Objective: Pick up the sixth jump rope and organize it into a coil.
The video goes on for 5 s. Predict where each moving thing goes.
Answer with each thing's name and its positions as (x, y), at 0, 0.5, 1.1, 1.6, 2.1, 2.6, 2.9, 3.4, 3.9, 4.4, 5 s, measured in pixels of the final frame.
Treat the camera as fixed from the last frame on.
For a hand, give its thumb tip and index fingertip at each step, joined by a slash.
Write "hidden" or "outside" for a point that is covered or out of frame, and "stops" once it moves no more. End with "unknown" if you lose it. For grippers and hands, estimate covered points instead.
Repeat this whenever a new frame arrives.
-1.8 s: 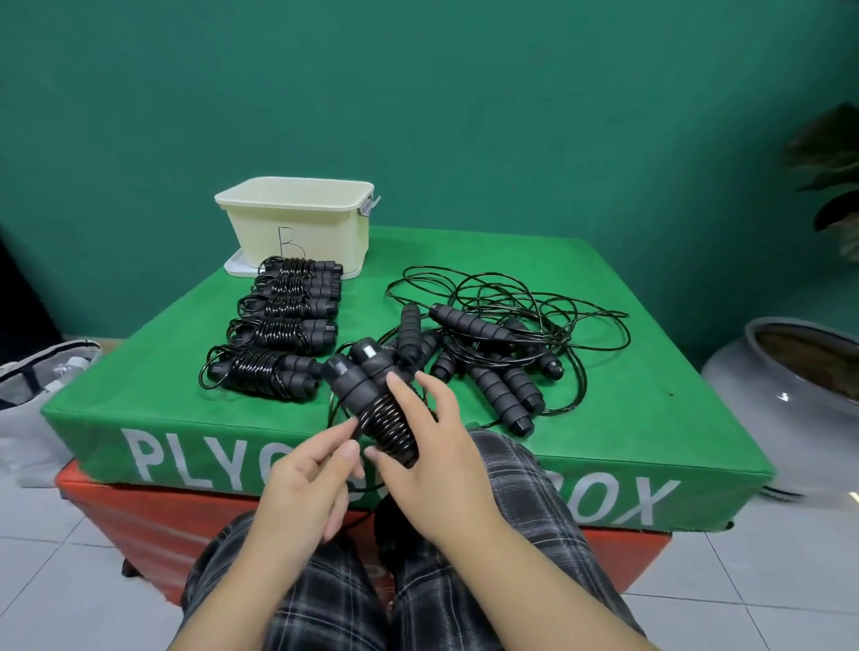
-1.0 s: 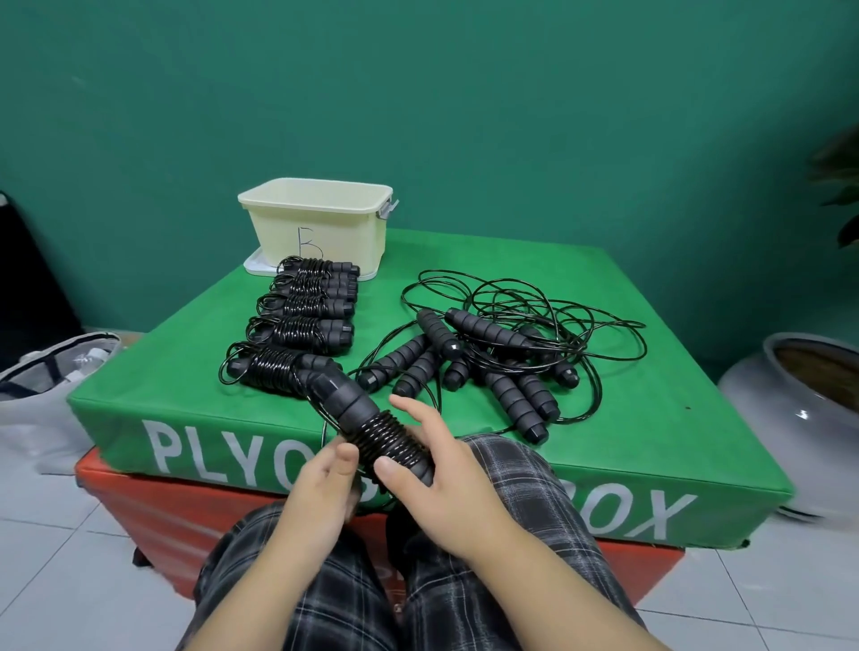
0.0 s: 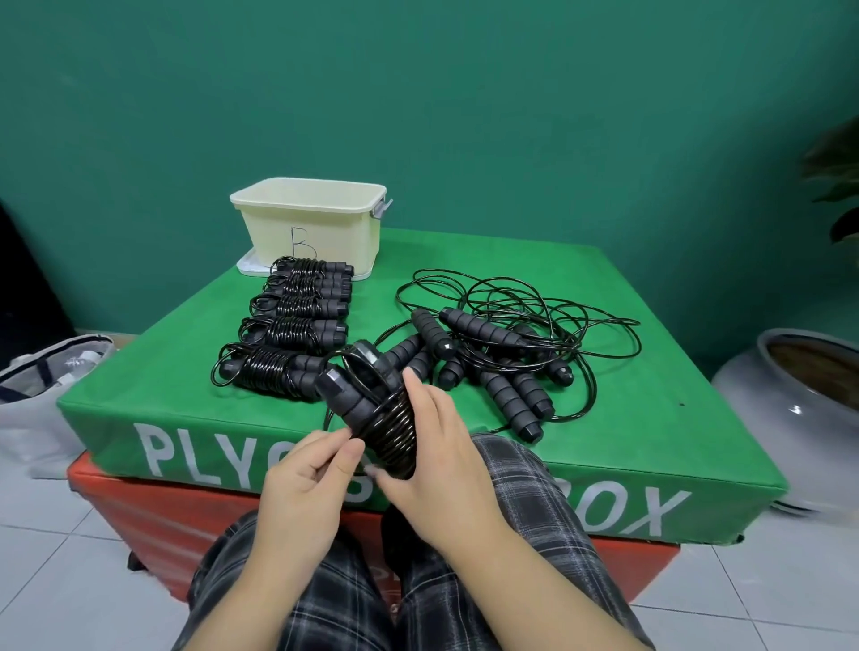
black jump rope with foam handles: (378, 413) (377, 418) (384, 418) (367, 432) (366, 420) (378, 419) (376, 417) (371, 427) (371, 435) (388, 419) (373, 431)
left hand: (361, 434)/(371, 440) (351, 435)/(360, 451) (344, 446)/(360, 463) (333, 452)/(360, 437) (352, 435)/(341, 481) (371, 440)/(375, 439) (349, 433)/(364, 438) (360, 423)/(346, 426) (358, 426)/(350, 479) (359, 442)/(372, 419) (352, 439)/(373, 420)
right hand: (360, 467)/(403, 365) (369, 461)/(399, 381) (373, 456)/(390, 381) (370, 471)/(366, 399) (403, 429)/(373, 387) (364, 455)/(389, 372) (361, 448)/(391, 368) (366, 459)/(375, 388) (396, 433)/(368, 398) (368, 455)/(404, 372) (379, 451)/(377, 391)

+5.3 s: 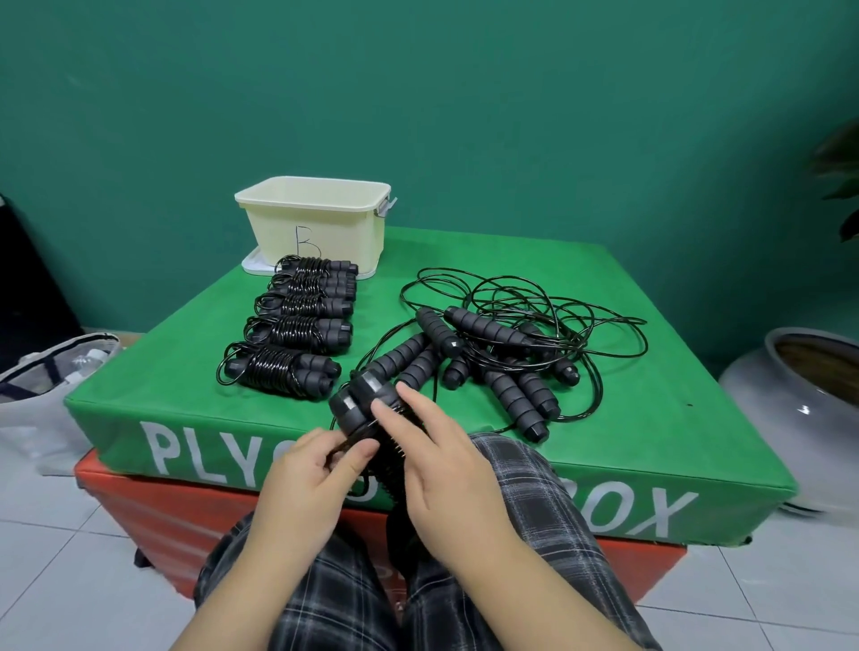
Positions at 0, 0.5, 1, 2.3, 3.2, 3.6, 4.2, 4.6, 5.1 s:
black jump rope with foam handles: (374, 430) (384, 431) (407, 422) (514, 428) (538, 452) (550, 445) (554, 411) stops
left hand: (368, 445)/(361, 459) (380, 441)/(349, 470) (388, 417)/(374, 443) (544, 383)/(528, 376) (568, 406)/(548, 393) (567, 397)/(534, 374) (592, 403)/(539, 348) (555, 400)/(549, 368) (549, 392)/(539, 396)
right hand: (406, 450)/(374, 397) (371, 471)/(405, 374) (386, 457)/(397, 388) (530, 390)/(542, 357) (591, 406)/(596, 367) (595, 395)/(584, 374) (621, 390)/(616, 353) (583, 391)/(602, 345) (579, 391)/(575, 383)

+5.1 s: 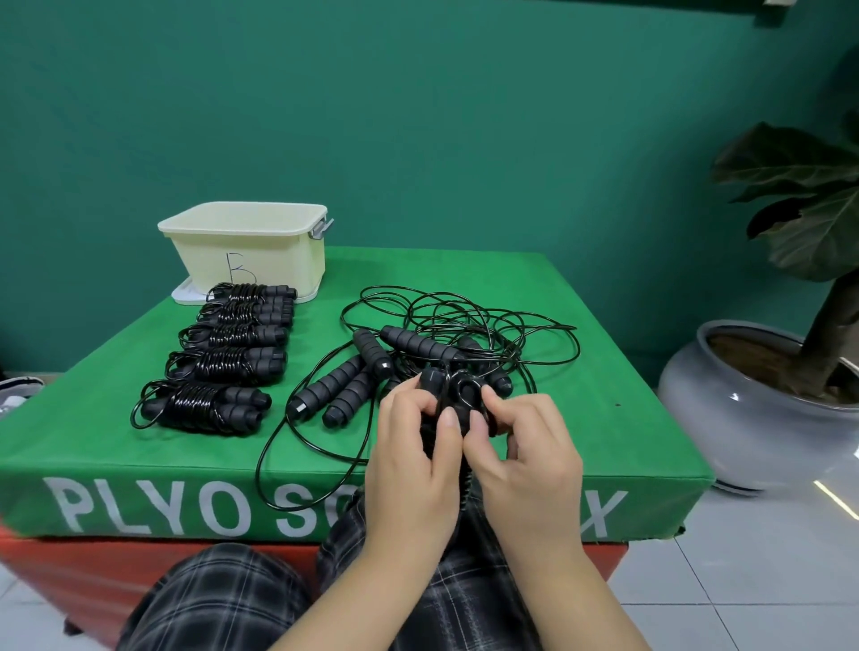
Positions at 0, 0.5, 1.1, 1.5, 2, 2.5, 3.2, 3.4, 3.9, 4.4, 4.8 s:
black jump rope with foam handles: (458, 427) (461, 421) (446, 455) (446, 414) (428, 425) (428, 430) (384, 420) (368, 420) (295, 391) (262, 323) (280, 313)
left hand: (452, 413)/(445, 416) (464, 411)/(450, 419) (428, 403)/(445, 397) (403, 381)/(420, 382) (392, 391)/(403, 392) (396, 392)/(377, 408) (378, 414)/(347, 456) (357, 416)/(325, 458) (259, 387)/(272, 415) (262, 348)/(226, 336) (282, 347)/(282, 298)
right hand: (484, 408)/(485, 399) (469, 411)/(454, 393) (470, 421)/(440, 386) (422, 423)/(441, 361) (419, 433)/(438, 374) (417, 436)/(424, 401) (364, 444)/(403, 402) (345, 451)/(391, 400) (319, 444)/(343, 367) (291, 359)/(308, 315) (295, 336)/(312, 293)

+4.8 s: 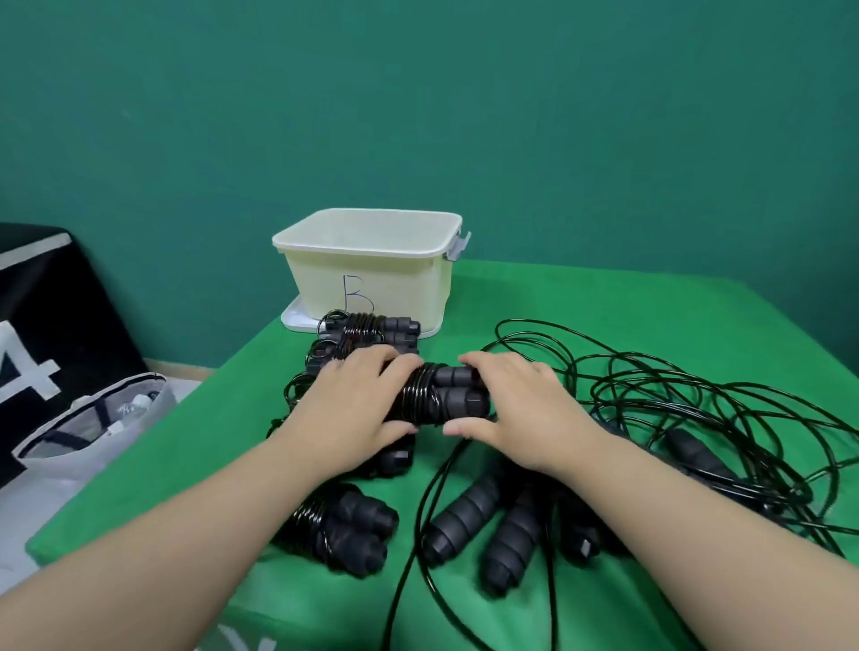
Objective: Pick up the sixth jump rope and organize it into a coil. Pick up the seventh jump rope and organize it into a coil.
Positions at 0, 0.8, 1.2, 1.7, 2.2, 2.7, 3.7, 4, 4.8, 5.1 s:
black jump rope with foam handles: (423, 393) (375, 314) (366, 320) stops
black jump rope with foam handles: (617, 436) (617, 436) (617, 436) (617, 436) (577, 452) (557, 493) (513, 521) (522, 560) outside outside
left hand: (414, 426)/(417, 355) (374, 329)/(383, 285) (466, 397)/(469, 352) (547, 459)/(529, 446) (570, 476)/(534, 464) (575, 434)/(551, 472) (550, 458)/(482, 453) (536, 470)/(502, 479) outside unknown
right hand: (439, 423)/(459, 351) (460, 411)/(468, 372) (515, 383)/(522, 361) (594, 520)/(622, 473) (615, 465)/(639, 449) (560, 508)/(573, 477) (536, 518)/(533, 469) (527, 546)/(530, 497) (647, 555)/(502, 406) (766, 490)/(786, 499)

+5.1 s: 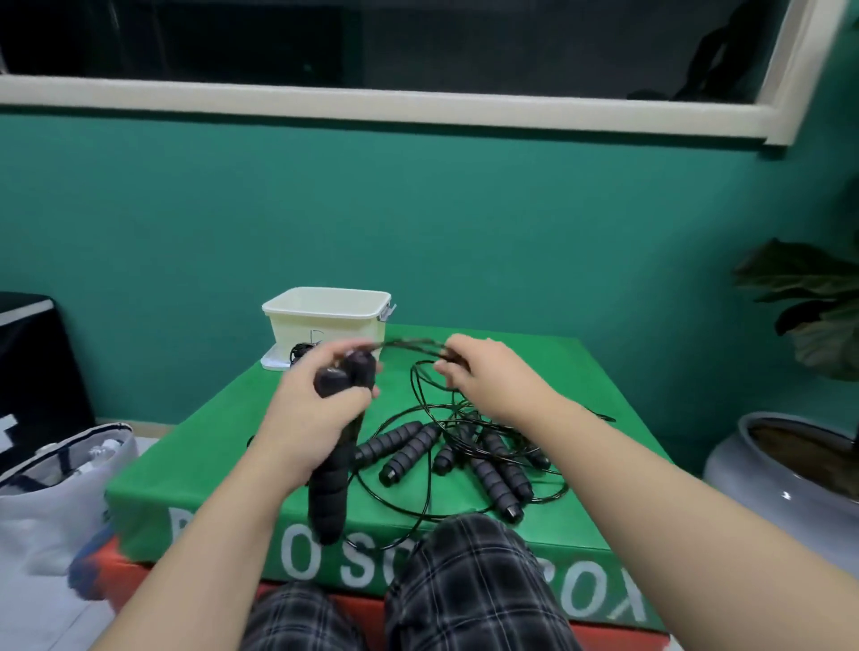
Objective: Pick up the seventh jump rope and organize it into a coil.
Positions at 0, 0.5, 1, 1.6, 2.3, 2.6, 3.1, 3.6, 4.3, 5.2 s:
black jump rope with foam handles: (338, 436) (345, 424) (404, 487) (413, 529) (422, 531) (412, 504) (420, 483) (360, 462) (409, 466) (474, 536)
left hand: (373, 400)/(383, 345) (358, 349)/(357, 321) (439, 385)/(419, 362) (452, 450)/(439, 427) (475, 432)/(427, 366) (474, 457)/(471, 367) (433, 467)/(451, 455) (382, 441)/(393, 433) (427, 475)/(441, 452) (492, 467)/(426, 401)
right hand: (435, 361)/(446, 367) (583, 334)/(578, 347) (549, 305)/(535, 299) (591, 226)/(571, 224) (522, 359)/(509, 352) (471, 435)/(436, 425) (466, 429)/(442, 384) (522, 405)/(533, 406) (502, 242)/(471, 230) (502, 428)/(488, 415)

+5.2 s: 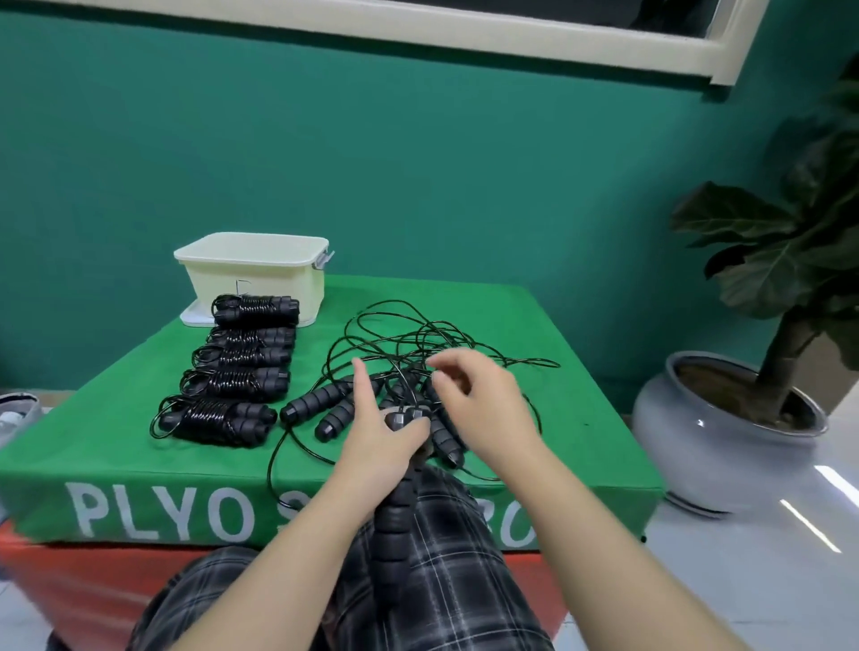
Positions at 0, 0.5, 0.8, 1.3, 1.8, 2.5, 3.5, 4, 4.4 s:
black jump rope with foam handles: (397, 490) (413, 441) (401, 448) (400, 451) (404, 442) (366, 470) (365, 477) (389, 413) (410, 421)
left hand: (427, 415)/(356, 350) (412, 389)/(379, 341) (416, 410)/(407, 403) (414, 428)/(420, 366) (332, 375)/(335, 422) (359, 404)/(361, 401) (321, 428)/(278, 468) (305, 411)/(322, 425) (365, 478)/(374, 427)
right hand: (437, 374)/(423, 361) (413, 438)/(431, 414) (375, 477)/(409, 447) (369, 500)/(394, 441) (377, 488)/(406, 448) (380, 522)/(382, 476) (395, 516)/(385, 481) (353, 456)/(372, 435) (368, 440)/(369, 444)

